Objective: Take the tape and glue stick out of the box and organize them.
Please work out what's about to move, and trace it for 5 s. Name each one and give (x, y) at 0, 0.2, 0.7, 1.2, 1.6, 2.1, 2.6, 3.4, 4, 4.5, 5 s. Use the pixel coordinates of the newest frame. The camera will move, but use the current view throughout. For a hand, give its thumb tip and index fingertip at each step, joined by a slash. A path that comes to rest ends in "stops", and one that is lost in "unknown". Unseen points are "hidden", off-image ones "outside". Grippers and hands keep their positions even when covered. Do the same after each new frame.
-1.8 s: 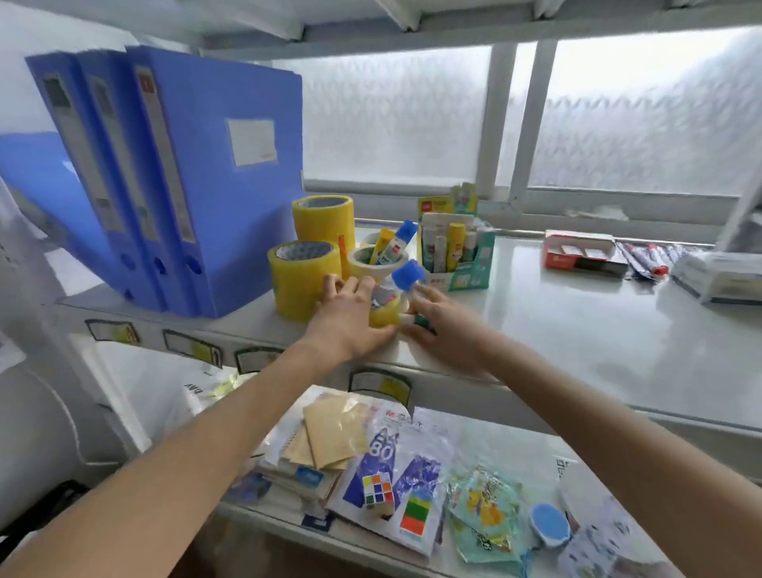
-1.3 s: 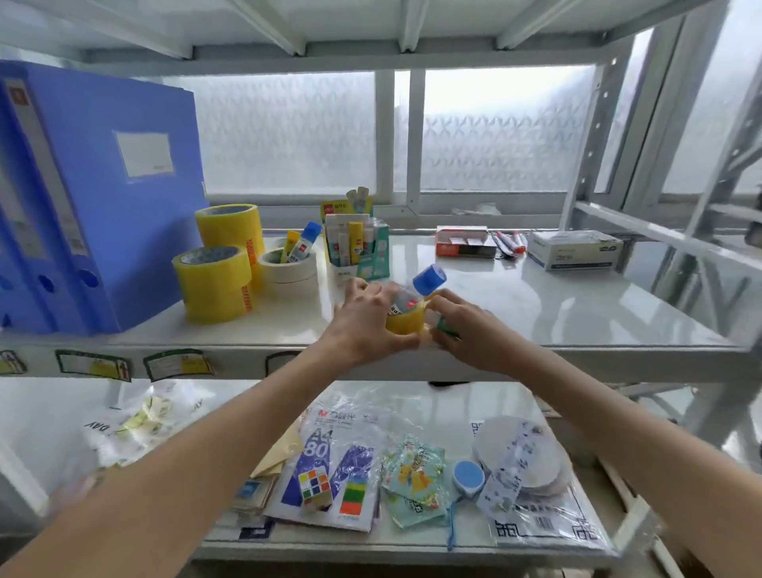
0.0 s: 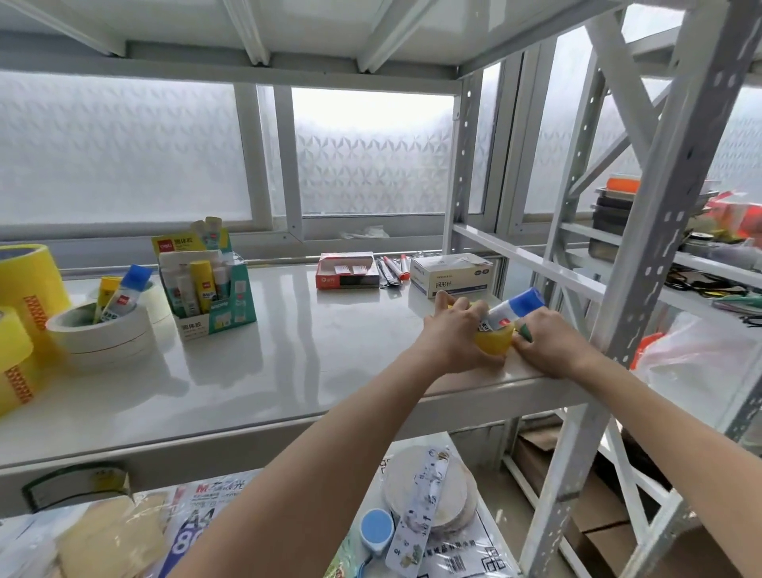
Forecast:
single yellow tape roll: (494, 338) (494, 341) (489, 348) (490, 351) (489, 351) (458, 342) stops
stack of white tape rolls: (104, 336) (104, 336) (104, 336) (104, 336) (104, 336) (104, 336) (104, 336) (137, 321) (200, 322) (307, 313) (337, 308)
glue stick display box: (207, 288) (207, 288) (207, 288) (207, 288) (207, 288) (207, 288) (207, 288) (212, 284) (256, 286) (358, 287) (383, 280)
blue-capped clear glue bottle: (511, 310) (512, 315) (500, 323) (503, 326) (503, 325) (492, 325) stops
blue-capped clear glue bottle: (125, 293) (125, 293) (125, 293) (125, 293) (125, 293) (125, 293) (125, 293) (136, 277) (173, 269) (297, 264) (351, 278)
yellow glue stick: (106, 297) (106, 297) (106, 297) (106, 297) (106, 297) (106, 297) (106, 297) (114, 287) (165, 291) (276, 279) (310, 274)
left hand: (506, 358)/(485, 311) (505, 363)/(490, 319) (502, 373)/(496, 321) (499, 373)/(499, 322) (498, 376)/(496, 322) (458, 370)/(441, 308) (144, 329)/(127, 315) (131, 359)/(131, 327) (204, 352)/(206, 322) (305, 340)/(306, 313) (336, 328)/(337, 302)
right hand: (509, 334)/(520, 344) (514, 334)/(522, 350) (482, 317)/(486, 325) (467, 318)/(460, 313) (476, 296)/(473, 303) (483, 269)/(465, 293) (276, 263)/(283, 267) (224, 290)/(219, 257) (285, 281)/(262, 256) (385, 284)/(364, 253) (409, 277)/(389, 249)

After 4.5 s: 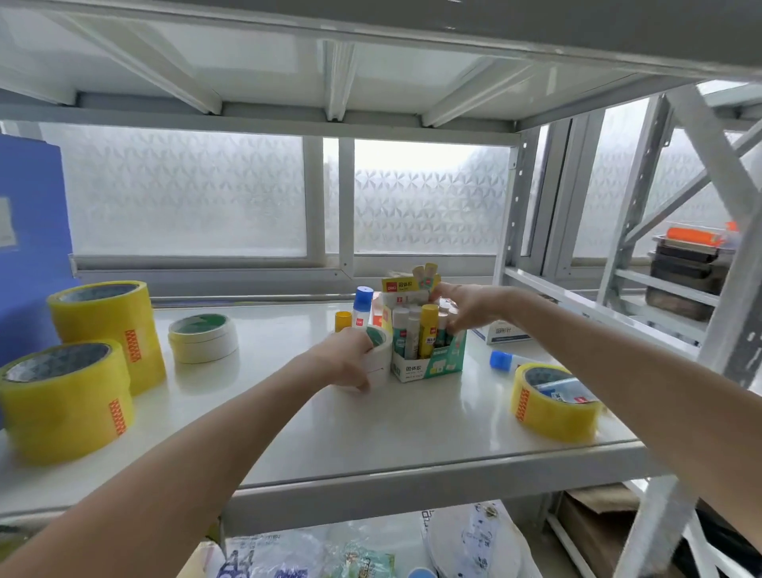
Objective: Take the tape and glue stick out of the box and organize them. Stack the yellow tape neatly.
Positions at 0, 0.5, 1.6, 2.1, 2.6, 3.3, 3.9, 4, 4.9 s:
short stack of yellow tape: (67, 400) (67, 400) (67, 400) (67, 400) (100, 400) (347, 405) (421, 389) (428, 390) (442, 391)
stack of white tape rolls: (373, 356) (401, 352) (407, 348) (398, 347) (388, 346) stops
stack of white tape rolls: (202, 337) (202, 337) (202, 337) (202, 337) (205, 343) (408, 385) (465, 382) (470, 383) hidden
glue stick display box: (425, 333) (449, 326) (456, 305) stops
blue-capped clear glue bottle: (362, 306) (412, 321) (428, 317) stops
yellow glue stick: (343, 321) (374, 316) hidden (386, 319) stops
left hand: (371, 384)/(370, 356) (400, 373)/(399, 346) (405, 352)/(404, 339) (76, 417)/(67, 367) (70, 449)/(75, 402) (351, 448)/(350, 405) (435, 425)/(431, 379) (441, 426)/(437, 380) (111, 404)/(79, 385)
right hand: (451, 331)/(427, 298) (473, 324)/(451, 294) (481, 301)/(480, 269) (238, 329)/(239, 301) (185, 355)/(185, 348) (408, 420)/(402, 407) (476, 405)/(451, 375) (482, 405)/(454, 375) (256, 316)/(260, 310)

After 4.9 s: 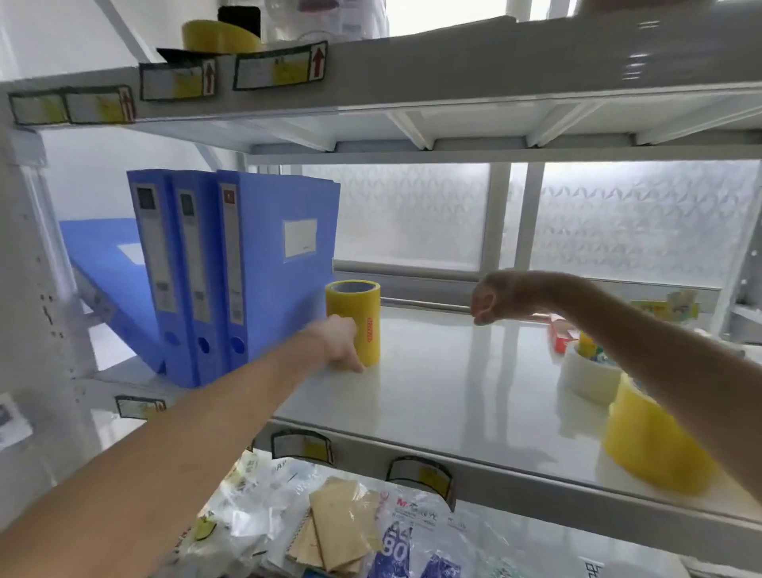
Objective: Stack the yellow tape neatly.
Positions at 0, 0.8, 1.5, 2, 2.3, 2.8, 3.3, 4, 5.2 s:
short stack of yellow tape: (658, 436) (658, 436) (658, 436) (658, 436) (674, 424) (668, 435) (386, 345) (351, 344) (353, 351)
tall stack of yellow tape: (355, 322) (397, 340) (578, 363) (589, 366) stops
left hand: (367, 370)/(346, 352) (413, 380)/(395, 346) (577, 426)/(538, 367) (632, 473)/(602, 433) (729, 488)/(612, 392) (714, 484)/(615, 402) (402, 374)/(371, 344) (366, 379)/(335, 364) (620, 425)/(576, 382)
right hand: (476, 322)/(475, 317) (394, 346)/(385, 320) (568, 366)/(588, 357) (658, 389)/(650, 348) (669, 439)/(663, 414) (657, 437)/(647, 407) (376, 356)/(386, 343) (352, 352)/(361, 316) (579, 388)/(594, 352)

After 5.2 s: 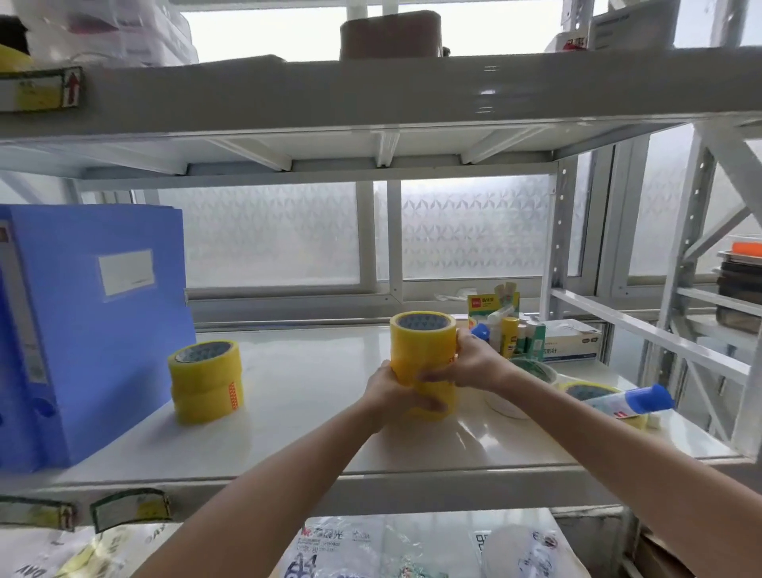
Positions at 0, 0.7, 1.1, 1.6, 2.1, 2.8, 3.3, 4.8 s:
single yellow tape roll: (599, 403) (599, 403) (599, 403) (599, 403) (599, 403) (603, 428) (517, 439) (506, 428)
tall stack of yellow tape: (424, 362) (237, 291) (196, 309) stops
blue-capped clear glue bottle: (629, 403) (629, 403) (629, 403) (629, 403) (629, 403) (658, 351) (594, 405) (561, 410)
white and green glue stick: hidden hidden hidden hidden hidden (613, 416) (516, 431) (590, 429)
left hand: (448, 408)/(423, 375) (257, 329)/(245, 308) (221, 341)/(203, 325) (214, 403)/(179, 393) (460, 428)/(450, 391) (594, 445)/(591, 415) (512, 458)/(508, 423) (505, 444)/(494, 423)
right hand: (411, 382)/(426, 347) (209, 300)/(255, 278) (163, 322)/(215, 300) (238, 360)/(278, 355) (567, 399)/(571, 380) (649, 349)/(647, 338) (597, 415)/(606, 401) (585, 440)/(582, 423)

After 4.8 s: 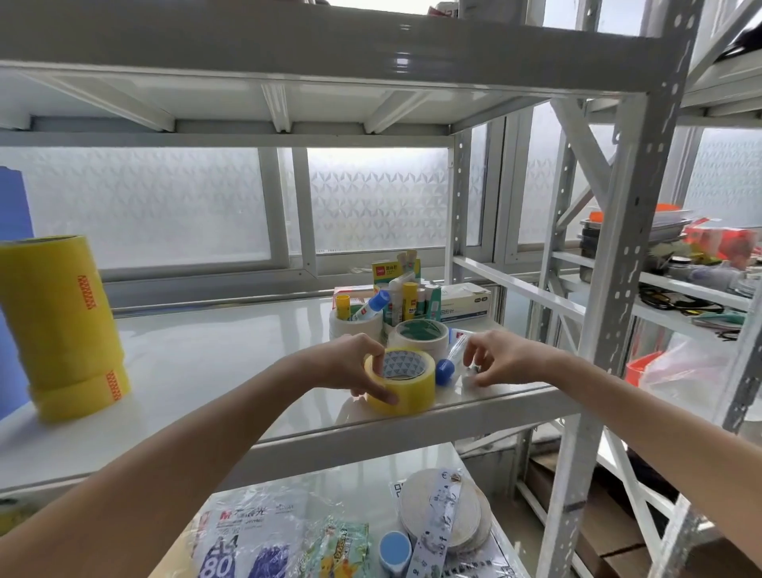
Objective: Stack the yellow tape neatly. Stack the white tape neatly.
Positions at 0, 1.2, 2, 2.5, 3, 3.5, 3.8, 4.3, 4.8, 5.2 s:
single yellow tape roll: (401, 381) (224, 270) (39, 222) (42, 221) (31, 222) stops
stack of white tape rolls: (419, 338) (419, 338) (419, 338) (419, 338) (419, 338) (419, 338) (409, 344) (372, 354) (177, 363) (183, 375)
left hand: (398, 395)/(388, 378) (194, 285)/(179, 251) outside/(7, 210) (23, 224)/outside (155, 279)/(102, 222) (360, 362)/(349, 352) (395, 372)/(387, 358) (366, 380)/(358, 370) (161, 397)/(146, 395) (166, 403)/(155, 393)
right hand: (466, 383)/(465, 369) (210, 297)/(232, 254) (4, 218)/(77, 198) (62, 233)/(113, 213) (347, 300)/(347, 295) (419, 338)/(422, 327) (417, 368)/(414, 357) (375, 375)/(363, 359) (190, 377)/(186, 365) (196, 386)/(192, 367)

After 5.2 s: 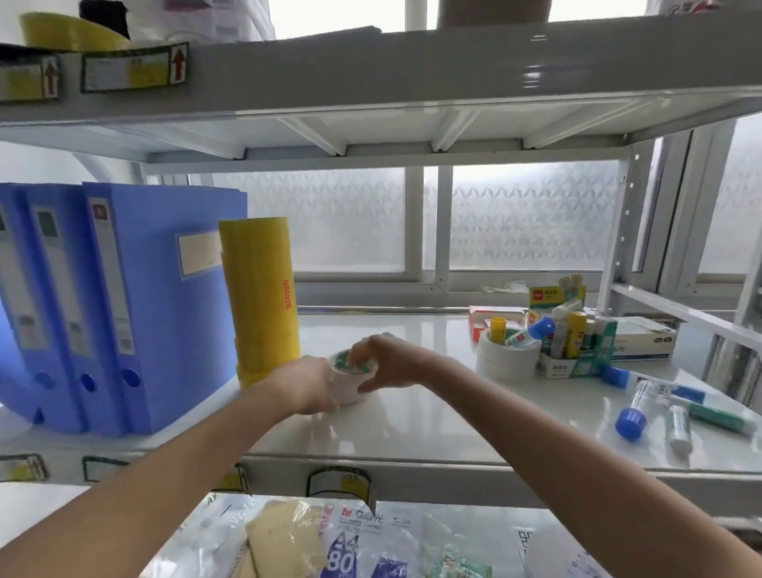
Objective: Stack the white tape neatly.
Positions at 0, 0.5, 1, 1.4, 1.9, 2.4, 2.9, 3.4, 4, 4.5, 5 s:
stack of white tape rolls: (507, 356) (507, 356) (499, 360) (499, 361) (518, 383) (552, 392) (566, 403) (547, 401) (372, 318) (344, 349) (335, 346)
blue-capped clear glue bottle: (530, 334) (530, 334) (541, 325) (537, 325) (549, 325) (529, 332) hidden hidden hidden (522, 372) (522, 372)
yellow glue stick: (498, 330) (498, 330) (500, 340) (497, 342) (512, 359) (493, 365) (542, 360) (516, 365) (500, 374) hidden hidden
left hand: (338, 402)/(328, 390) (484, 357)/(460, 343) (511, 328)/(522, 326) (530, 331)/(521, 327) (535, 344)/(531, 326) (514, 342)/(515, 321) (543, 383)/(547, 366) (516, 391)/(525, 363) (328, 357)/(327, 352) (323, 392)/(318, 378) (321, 397)/(321, 380)
right hand: (362, 390)/(358, 371) (523, 373)/(518, 347) (507, 366)/(498, 341) (509, 369)/(494, 344) (533, 404)/(516, 356) (570, 423)/(553, 395) (585, 440)/(559, 407) (562, 435)/(538, 403) (392, 344)/(400, 330) (366, 386)/(361, 359) (348, 375)/(347, 350)

